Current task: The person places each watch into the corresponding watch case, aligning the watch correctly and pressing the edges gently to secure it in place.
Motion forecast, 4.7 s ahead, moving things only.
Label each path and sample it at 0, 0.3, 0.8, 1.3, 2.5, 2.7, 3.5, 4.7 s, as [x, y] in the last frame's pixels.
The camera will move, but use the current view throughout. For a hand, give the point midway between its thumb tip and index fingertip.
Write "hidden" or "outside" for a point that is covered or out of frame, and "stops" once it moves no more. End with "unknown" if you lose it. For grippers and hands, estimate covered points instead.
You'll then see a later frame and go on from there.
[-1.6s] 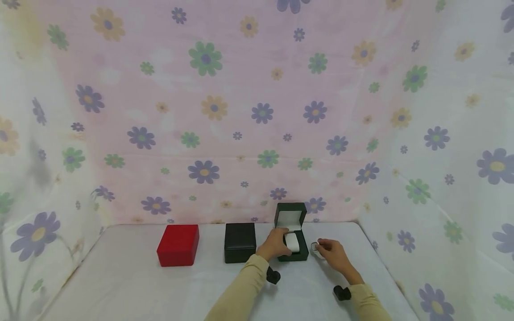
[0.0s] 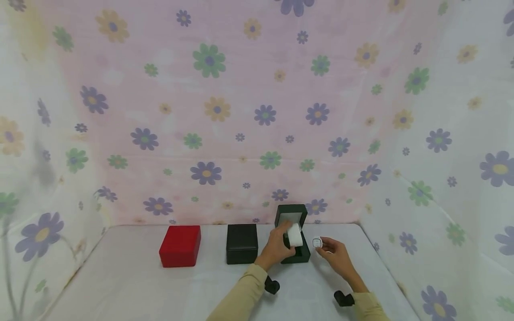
white wristwatch: [317, 243] [314, 245] [302, 246] [287, 249] [264, 264] [262, 266] [259, 260] [261, 270]
white watch cushion: [295, 235] [293, 236] [281, 243] [274, 257] [254, 273] [253, 273] [251, 263] [254, 274]
left hand: [289, 235] [287, 236] [275, 244] [264, 257] [245, 271] [243, 270] [244, 264] [246, 269]
right hand: [311, 244] [309, 245] [296, 245] [281, 246] [253, 269] [252, 269] [254, 263] [256, 269]

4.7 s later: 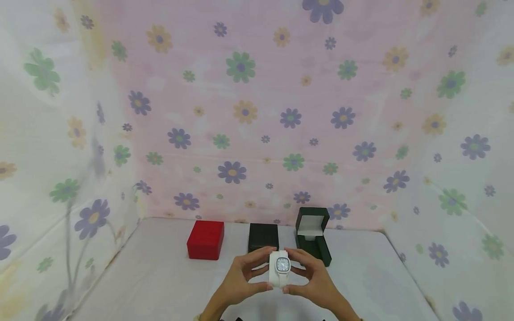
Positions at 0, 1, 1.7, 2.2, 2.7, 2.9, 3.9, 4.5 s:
white wristwatch: [283, 266] [281, 270] [280, 276] [280, 278] [280, 278] [280, 278] [280, 281] [284, 287]
white watch cushion: [276, 269] [274, 274] [275, 281] [275, 284] [276, 285] [276, 285] [278, 287] [282, 293]
left hand: [268, 264] [267, 269] [268, 276] [269, 276] [271, 278] [270, 278] [270, 279] [273, 283]
right hand: [278, 265] [277, 271] [274, 275] [274, 278] [274, 273] [274, 275] [280, 279] [282, 286]

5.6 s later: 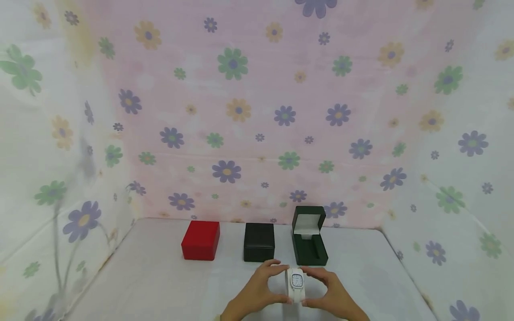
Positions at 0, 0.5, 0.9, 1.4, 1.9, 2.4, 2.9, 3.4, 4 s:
white wristwatch: [297, 282] [311, 256] [314, 246] [312, 241] [311, 241] [310, 243] stops
white watch cushion: [294, 285] [307, 258] [311, 250] [310, 244] [310, 245] stops
left hand: [286, 281] [299, 256] [305, 247] [303, 242] [303, 243] [303, 245] [302, 244] [302, 243] [294, 227]
right hand: [294, 280] [307, 257] [311, 248] [310, 243] [309, 244] [308, 246] [307, 245] [307, 243] [316, 231]

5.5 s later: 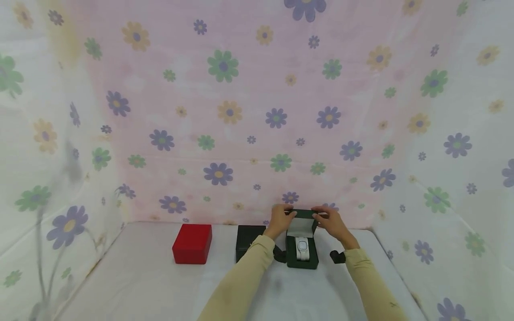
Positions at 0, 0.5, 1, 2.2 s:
left hand: [290, 210] [291, 214] [292, 219] [290, 252]
right hand: [308, 212] [308, 217] [308, 220] [306, 255]

